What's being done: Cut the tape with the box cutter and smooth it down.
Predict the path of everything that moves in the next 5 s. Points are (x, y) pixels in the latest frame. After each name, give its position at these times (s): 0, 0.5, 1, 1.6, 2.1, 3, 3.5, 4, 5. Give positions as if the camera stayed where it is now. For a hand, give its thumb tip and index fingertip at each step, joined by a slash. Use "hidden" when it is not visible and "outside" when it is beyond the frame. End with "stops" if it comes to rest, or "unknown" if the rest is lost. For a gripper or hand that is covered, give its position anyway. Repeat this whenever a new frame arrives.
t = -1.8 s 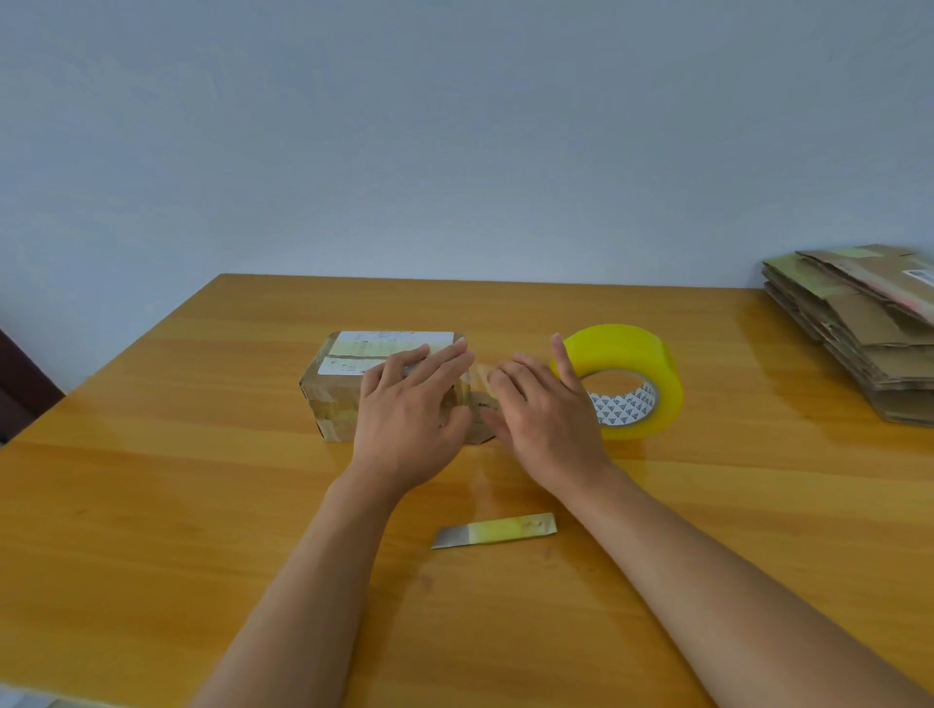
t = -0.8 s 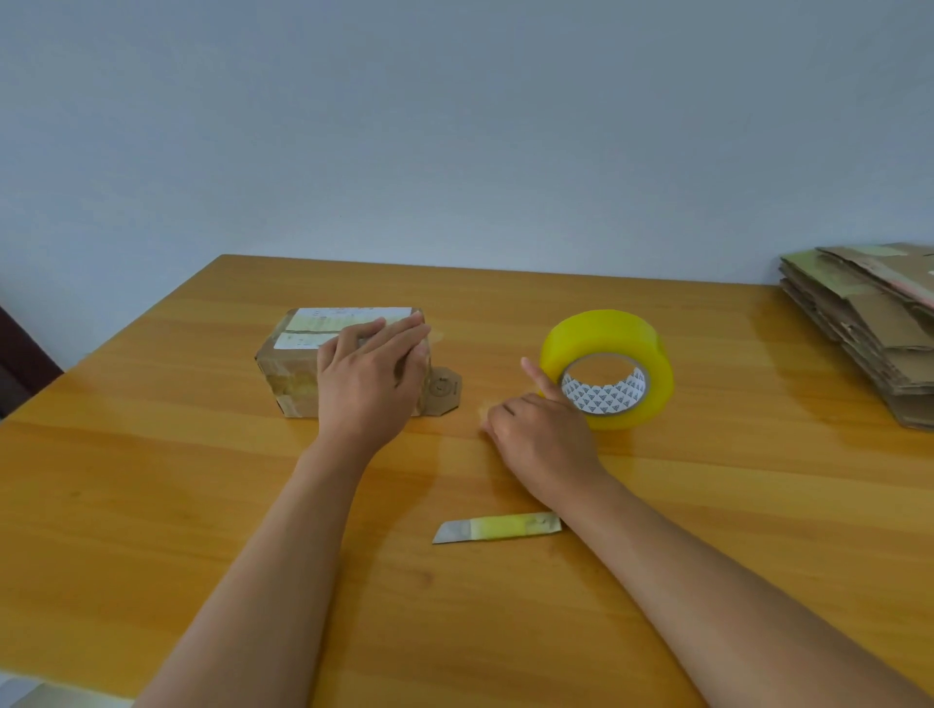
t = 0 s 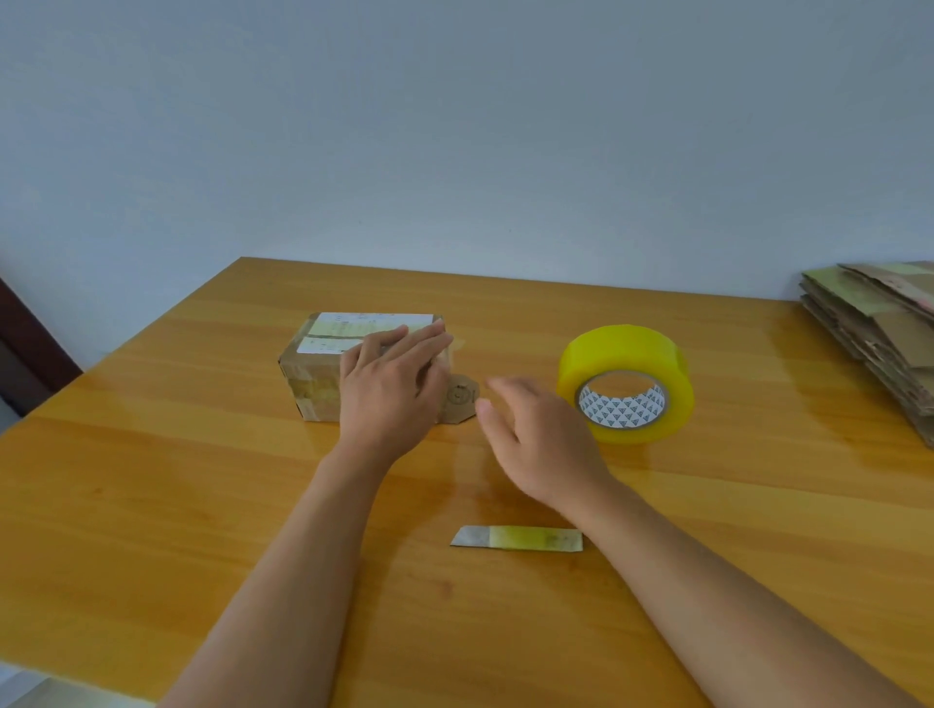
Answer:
small cardboard box with white label: (366, 366) (365, 366) (362, 367) (358, 365) (347, 370) (432, 363) (445, 355) (443, 359) (446, 342)
left hand: (435, 356)/(448, 338) (419, 358)/(450, 330) (441, 347)/(431, 315) (439, 371)/(415, 314) (368, 342)/(347, 310) (437, 367)/(362, 362) (439, 367)/(365, 351) (387, 349)/(371, 358) (385, 349)/(384, 340)
right hand: (479, 395)/(483, 379) (453, 336)/(441, 358) (446, 358)/(440, 363) (433, 338)/(434, 364) (410, 331)/(432, 361) (458, 377)/(502, 382) (464, 370)/(507, 362) (486, 354)/(507, 370) (490, 362)/(513, 355)

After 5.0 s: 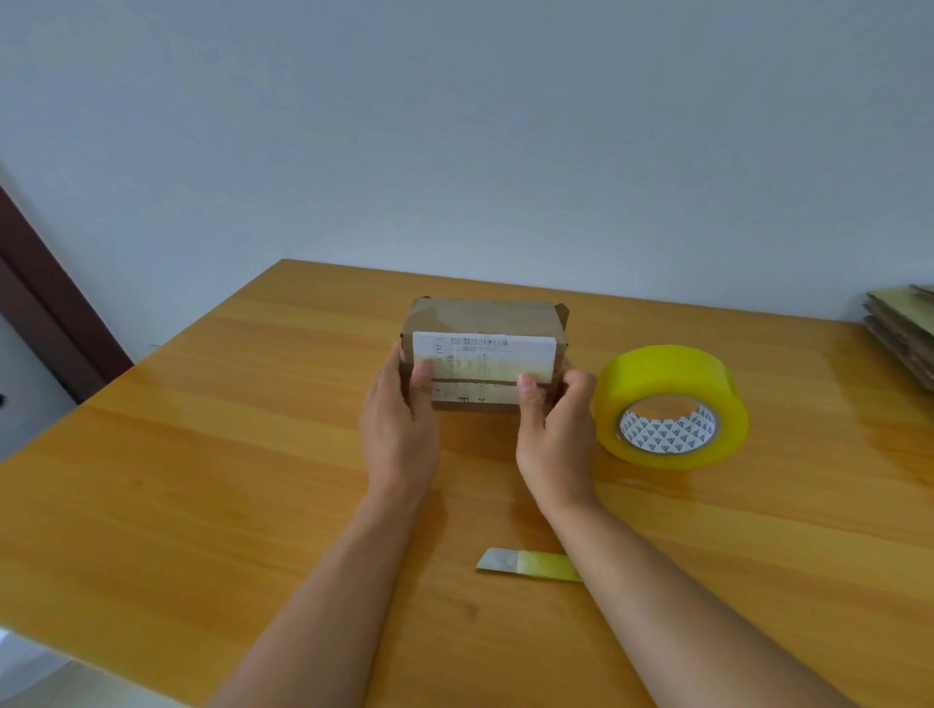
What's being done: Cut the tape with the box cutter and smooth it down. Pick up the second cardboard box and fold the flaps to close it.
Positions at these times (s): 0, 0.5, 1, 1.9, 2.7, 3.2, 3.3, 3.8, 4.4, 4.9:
small cardboard box with white label: (483, 353) (474, 357) (457, 364) (421, 340) (364, 289) (333, 273) (334, 271) stops
left hand: (420, 358)/(419, 348) (419, 361)/(390, 334) (402, 366)/(386, 343) (465, 382)/(455, 328) (387, 314)/(367, 262) (367, 285)/(332, 248) (366, 286)/(334, 245) (382, 322)/(353, 269) (646, 291)/(621, 210) outside
right hand: (525, 375)/(550, 369) (529, 378)/(540, 352) (522, 389)/(520, 383) (503, 417)/(501, 388) (427, 349)/(447, 330) (404, 352)/(444, 332) (405, 353)/(445, 331) (427, 353)/(456, 340) (711, 300)/(741, 250) outside

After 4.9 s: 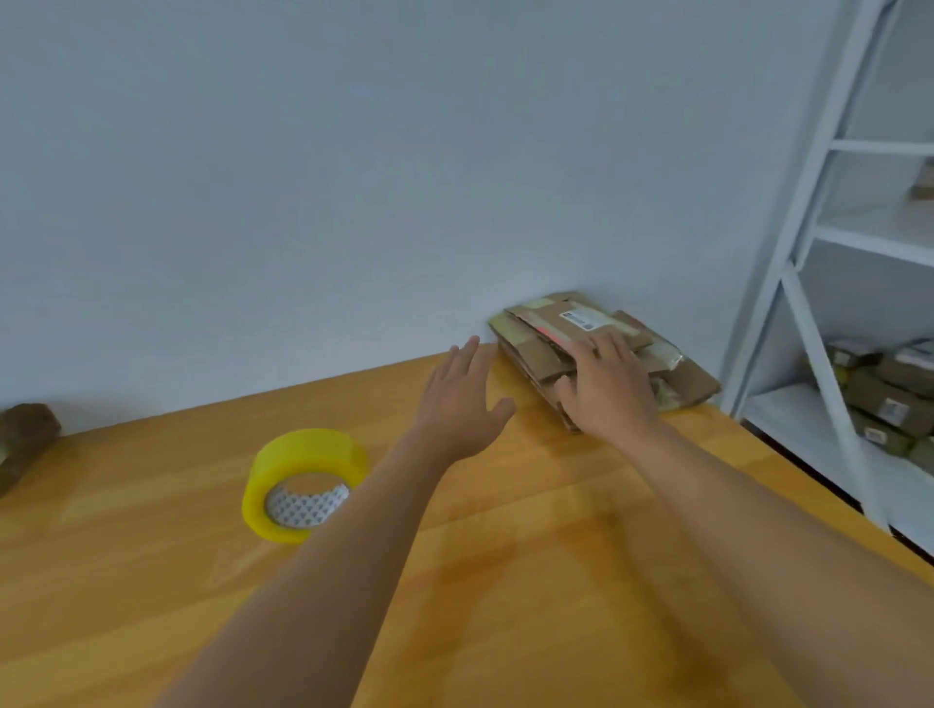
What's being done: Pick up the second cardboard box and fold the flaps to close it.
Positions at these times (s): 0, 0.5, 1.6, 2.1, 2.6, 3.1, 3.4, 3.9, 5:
cardboard box with red printed tape: (578, 324) (569, 326) (256, 352) (23, 529) outside (9, 626) (20, 632) (27, 634) (8, 628)
left hand: (508, 393)/(491, 338) (546, 377)/(534, 331) (204, 435)/(110, 384) outside outside outside outside outside outside
right hand: (565, 376)/(574, 343) (591, 351)/(585, 326) (345, 360)/(339, 342) (123, 515)/(119, 476) (74, 564)/(48, 552) (54, 606)/(75, 555) (83, 578)/(83, 571) (80, 574)/(99, 507) (193, 496)/(222, 464)

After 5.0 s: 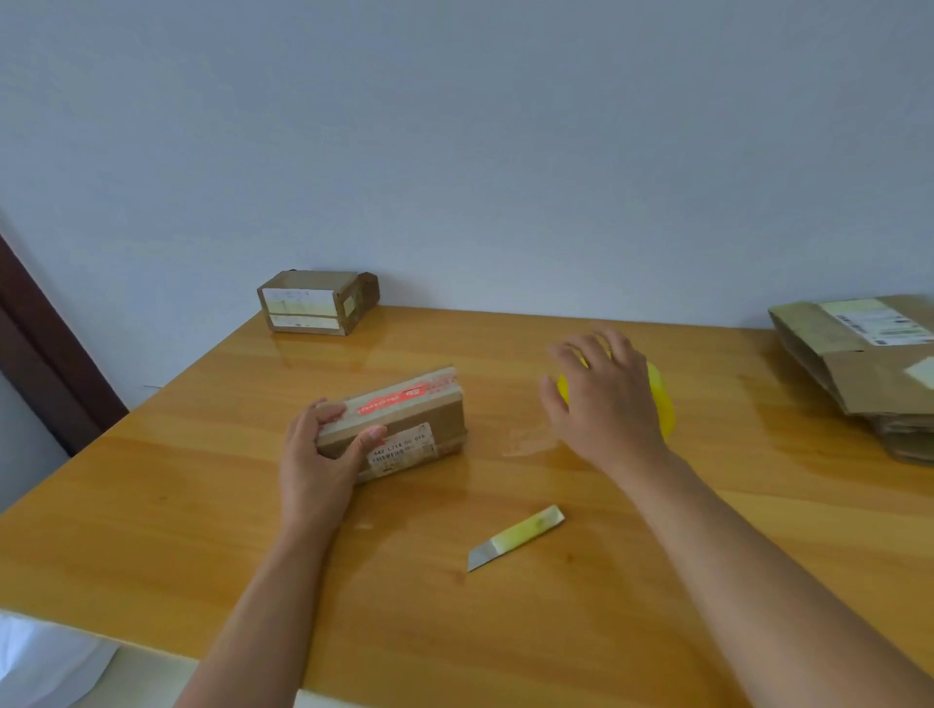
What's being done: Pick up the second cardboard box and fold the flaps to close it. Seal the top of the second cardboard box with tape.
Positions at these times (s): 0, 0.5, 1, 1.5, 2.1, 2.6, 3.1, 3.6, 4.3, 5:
cardboard box with red printed tape: (394, 423) (402, 426) (413, 420) (438, 410) (563, 417) (565, 411) (559, 414) stops
yellow packing tape roll: (619, 399) (613, 404) (598, 396) (584, 362) (591, 306) (574, 310) (593, 346) (586, 348) (578, 348) (574, 346)
left hand: (378, 432)/(347, 408) (369, 417)/(345, 409) (387, 416)/(355, 403) (400, 400)/(386, 394) (502, 389)/(513, 393) (510, 384)/(518, 384) (480, 363)/(521, 382) (512, 377)/(516, 390) (482, 343)/(501, 379) (480, 381)/(484, 382)
right hand: (549, 377)/(559, 360) (588, 386)/(633, 343) (578, 388)/(613, 345) (562, 358)/(599, 308) (602, 276)/(628, 233) (588, 280)/(608, 261) (605, 317)/(626, 300) (591, 322)/(619, 297) (589, 362)/(617, 310) (592, 346)/(618, 315)

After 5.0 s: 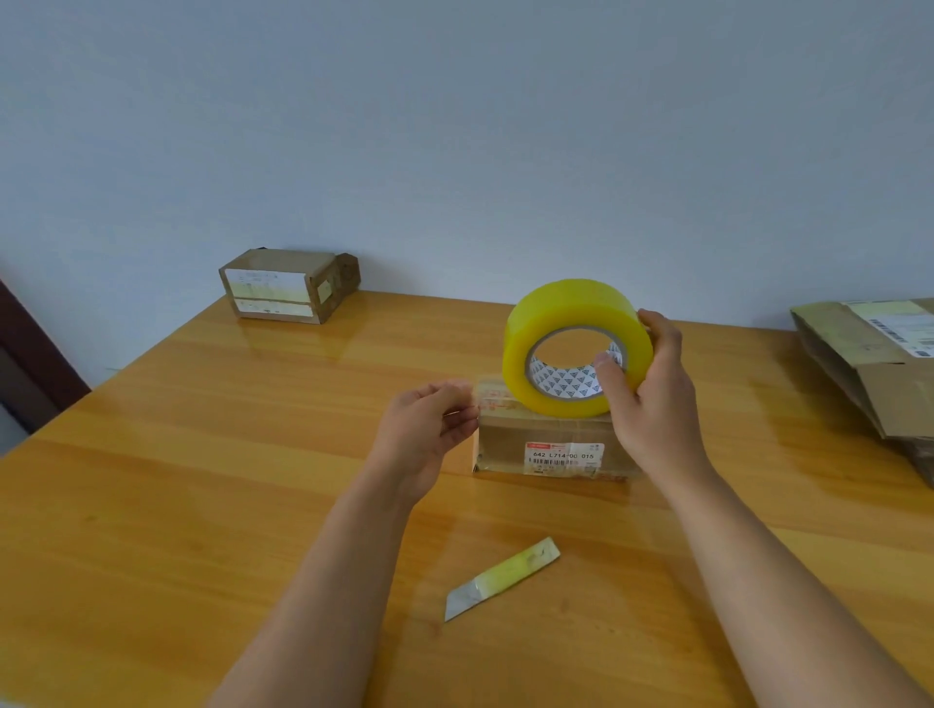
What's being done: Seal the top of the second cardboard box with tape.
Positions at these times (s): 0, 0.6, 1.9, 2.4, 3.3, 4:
left hand: (467, 389)/(471, 390) (460, 387)/(463, 390) (459, 423)/(478, 411) (486, 418)/(493, 382) (514, 420)/(502, 393) (551, 432)/(503, 371)
right hand: (600, 354)/(630, 318) (575, 366)/(604, 341) (574, 372)/(603, 346) (571, 371)/(604, 349) (603, 366)/(621, 348) (567, 377)/(592, 362)

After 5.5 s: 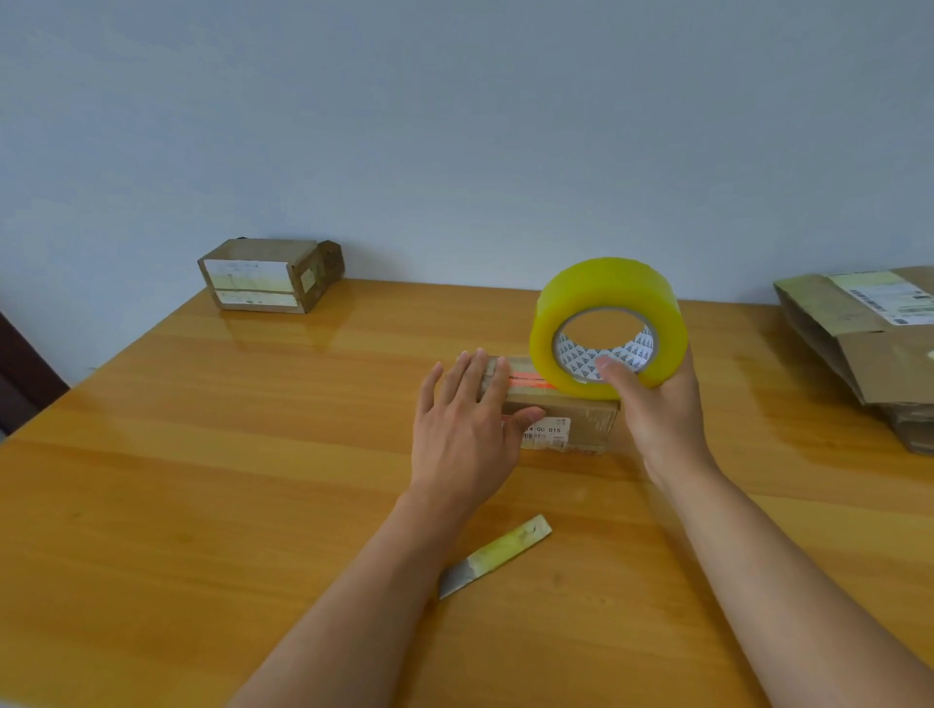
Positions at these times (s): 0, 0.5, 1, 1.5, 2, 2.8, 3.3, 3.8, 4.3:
cardboard box with red printed tape: (537, 407) (535, 405) (532, 406) (529, 406) (528, 404) (527, 402) (527, 403) (527, 403) (494, 393)
yellow packing tape roll: (607, 328) (607, 328) (598, 330) (596, 330) (618, 331) (644, 336) (665, 345) (666, 343) (607, 332)
left hand: (530, 401)/(490, 363) (532, 397)/(501, 359) (531, 399)/(510, 372) (545, 401)/(529, 361) (558, 412)/(539, 361) (557, 414)/(539, 366) (556, 416)/(540, 369) (590, 420)/(556, 366) (556, 402)/(545, 369)
right hand: (597, 358)/(625, 330) (610, 356)/(624, 342) (584, 363)/(620, 334) (597, 362)/(621, 346) (603, 363)/(613, 347) (632, 365)/(646, 346) (662, 375)/(680, 348) (632, 371)/(650, 350) (594, 363)/(590, 354)

